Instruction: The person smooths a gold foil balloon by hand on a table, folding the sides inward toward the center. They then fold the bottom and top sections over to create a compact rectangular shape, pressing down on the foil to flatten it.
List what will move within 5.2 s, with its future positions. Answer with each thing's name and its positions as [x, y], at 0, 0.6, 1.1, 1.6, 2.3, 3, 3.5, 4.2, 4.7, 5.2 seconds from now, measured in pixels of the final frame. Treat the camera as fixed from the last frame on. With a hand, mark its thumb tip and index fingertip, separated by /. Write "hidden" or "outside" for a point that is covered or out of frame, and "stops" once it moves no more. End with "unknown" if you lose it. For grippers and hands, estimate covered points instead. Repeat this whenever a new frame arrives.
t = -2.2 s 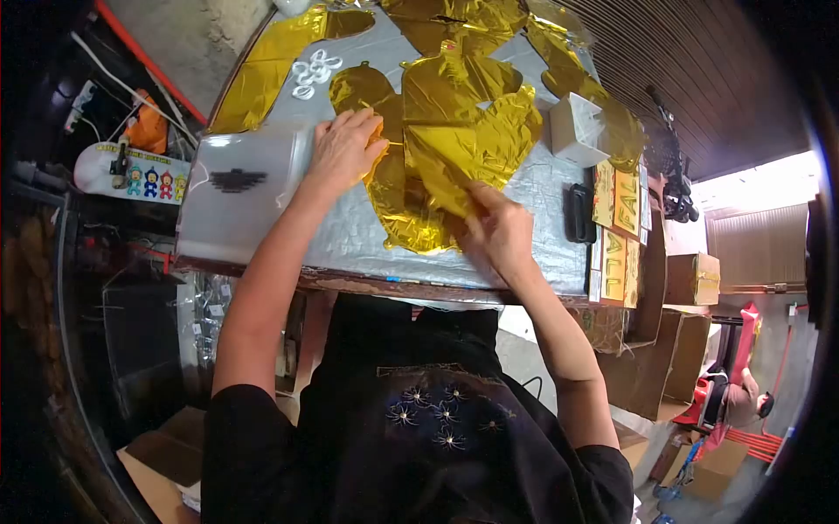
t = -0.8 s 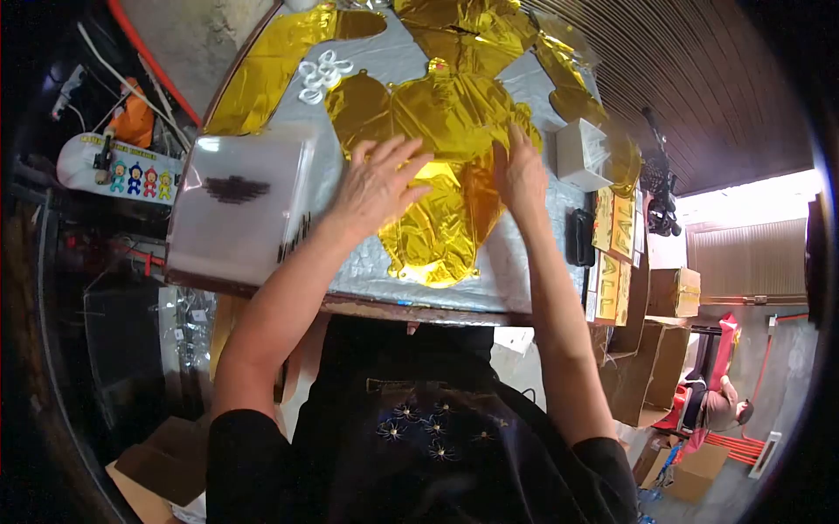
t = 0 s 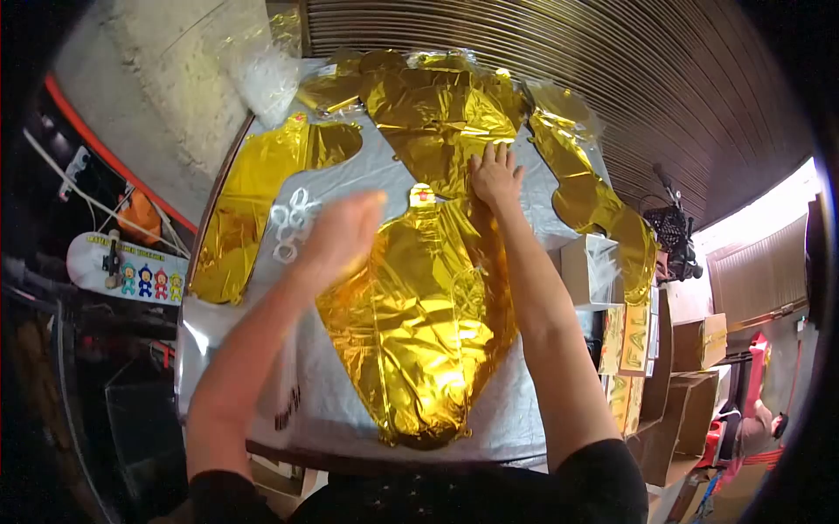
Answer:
left hand: [380, 214]/[383, 198] [414, 137]/[411, 118] [373, 177]/[375, 160] [365, 341]/[365, 324] [379, 350]/[370, 316] [381, 349]/[371, 316] [380, 348]/[372, 314] [378, 350]/[373, 317] [391, 375]/[392, 345] [391, 372]/[393, 344]
right hand: [472, 156]/[491, 142] [469, 144]/[488, 124] [483, 212]/[488, 191] [502, 204]/[511, 201] [498, 203]/[503, 189] [437, 358]/[435, 322] [440, 341]/[437, 305] [439, 351]/[437, 314] stops

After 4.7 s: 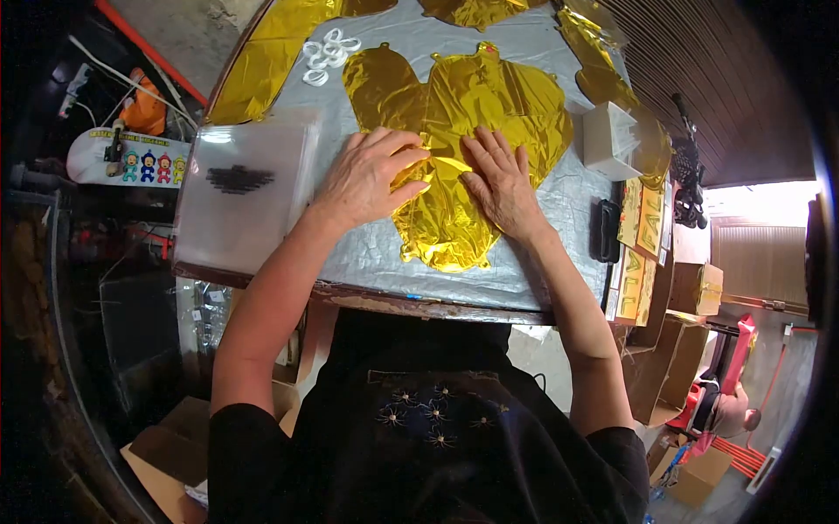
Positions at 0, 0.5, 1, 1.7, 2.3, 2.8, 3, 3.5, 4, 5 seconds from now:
wide gold foil balloon: [450, 147] [448, 147] [447, 148] [447, 147] [437, 146] [416, 133] stops
long gold foil balloon: [606, 85] [606, 85] [606, 85] [606, 85] [606, 85] [617, 101] [618, 98] [609, 94] [607, 89] [624, 92]
left hand: [418, 187]/[422, 156] [418, 186]/[423, 155] [419, 189]/[423, 155] [418, 192]/[424, 155] [445, 171]/[457, 150] [625, 202]/[633, 195] [640, 195]/[647, 190] [642, 176]/[643, 169] [653, 151]/[654, 150] [666, 56]/[661, 53]

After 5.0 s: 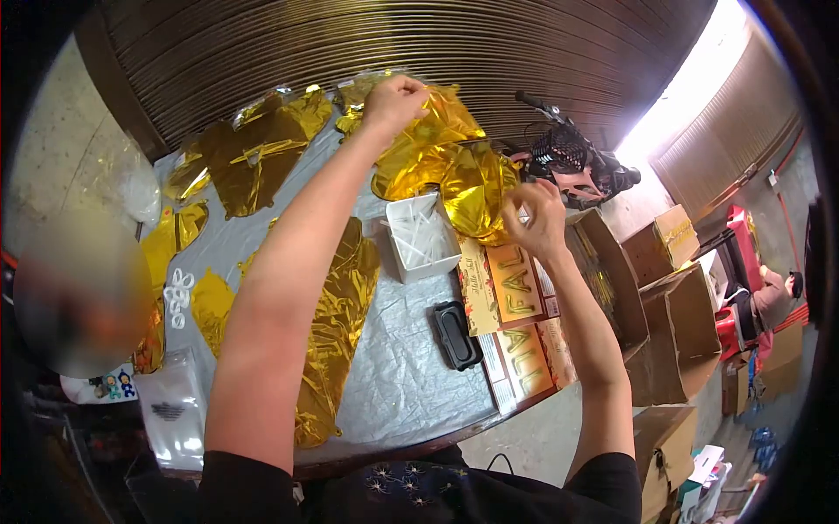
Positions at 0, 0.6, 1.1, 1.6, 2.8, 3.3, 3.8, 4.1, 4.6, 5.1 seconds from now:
wide gold foil balloon: [334, 314] [334, 314] [334, 314] [334, 314] [334, 314] [334, 314] [334, 314] [231, 326] stops
long gold foil balloon: [439, 151] [354, 67] [153, 113] [312, 351] [351, 279] [336, 313] [335, 316] [322, 323] stops
left hand: [426, 90]/[423, 91] outside unknown
right hand: [508, 206]/[513, 196] [459, 186]/[464, 176] unknown

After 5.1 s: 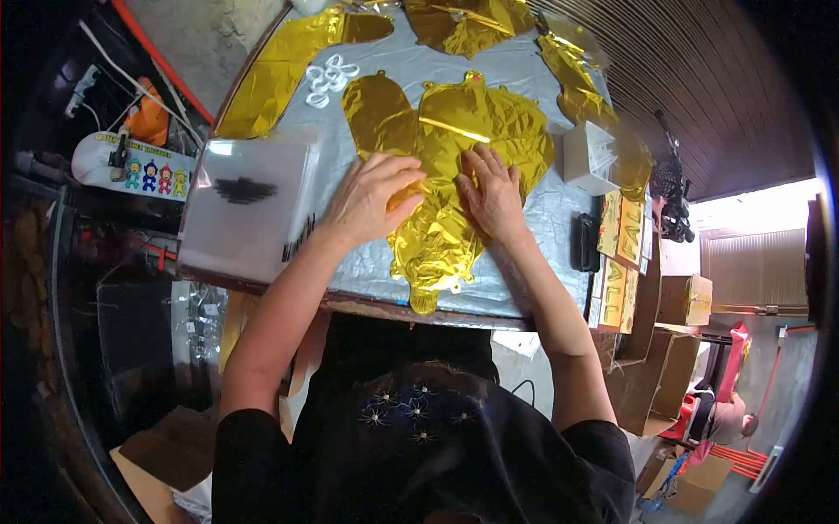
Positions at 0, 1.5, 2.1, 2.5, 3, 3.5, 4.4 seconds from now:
wide gold foil balloon: [389, 131] [385, 132] [381, 134] [379, 132] [389, 125] [438, 172] [454, 175]
left hand: [414, 199]/[418, 175] [378, 158]/[351, 147] [386, 152]/[340, 132] [389, 154]/[331, 129] [422, 143]/[411, 135] [426, 150]/[442, 142] [439, 165]/[452, 145]
right hand: [463, 178]/[471, 151] [443, 193]/[451, 166] [443, 192]/[453, 166] [445, 193]/[452, 166] [444, 193]/[453, 167] [446, 195]/[454, 167] [456, 185]/[462, 158]

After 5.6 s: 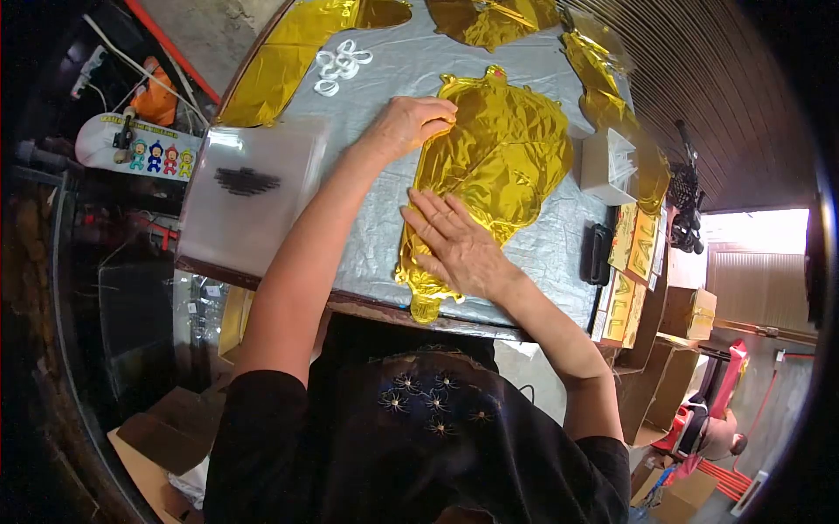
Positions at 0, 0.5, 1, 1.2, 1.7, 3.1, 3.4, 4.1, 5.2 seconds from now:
long gold foil balloon: [472, 190] [477, 187] [485, 186] [480, 188] [483, 185] [470, 205] stops
left hand: [446, 126]/[450, 118] [444, 112]/[450, 105] [469, 143]/[475, 123] [471, 143]/[476, 121] [474, 142]/[478, 119] [470, 145]/[493, 127] stops
right hand: [419, 258]/[408, 208] [411, 298]/[401, 242] [408, 299]/[402, 243] unknown

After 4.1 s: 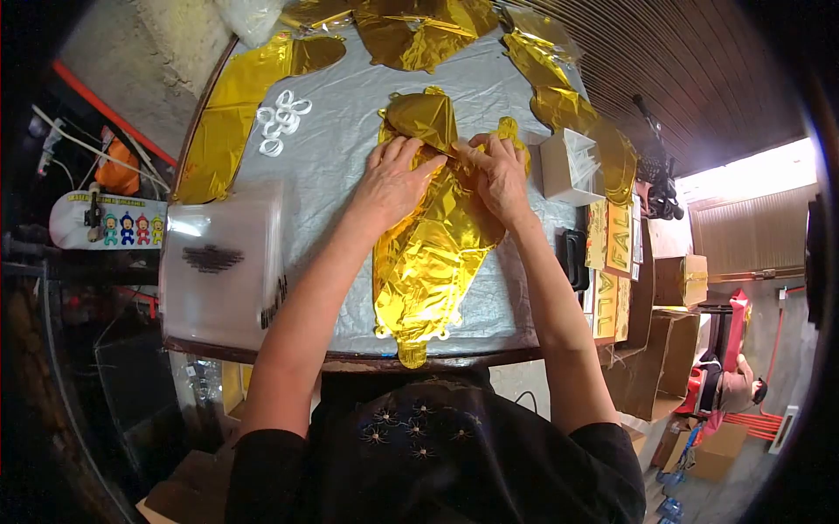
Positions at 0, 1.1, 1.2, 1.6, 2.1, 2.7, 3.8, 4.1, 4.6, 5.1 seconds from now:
left hand: [425, 178]/[442, 156] [423, 181]/[442, 159] [422, 181]/[440, 159] [422, 179]/[439, 158] [420, 181]/[439, 158] [421, 181]/[440, 158] [420, 180]/[435, 158] [419, 183]/[432, 165] [416, 182]/[428, 163] [411, 184]/[415, 178]
right hand: [485, 167]/[458, 145] [465, 167]/[455, 152] [473, 167]/[461, 145] [470, 174]/[460, 155] [470, 147]/[452, 130] [513, 151]/[518, 149] [471, 169]/[477, 150] [498, 190]/[489, 155] [458, 192]/[458, 157] [465, 195]/[453, 159]

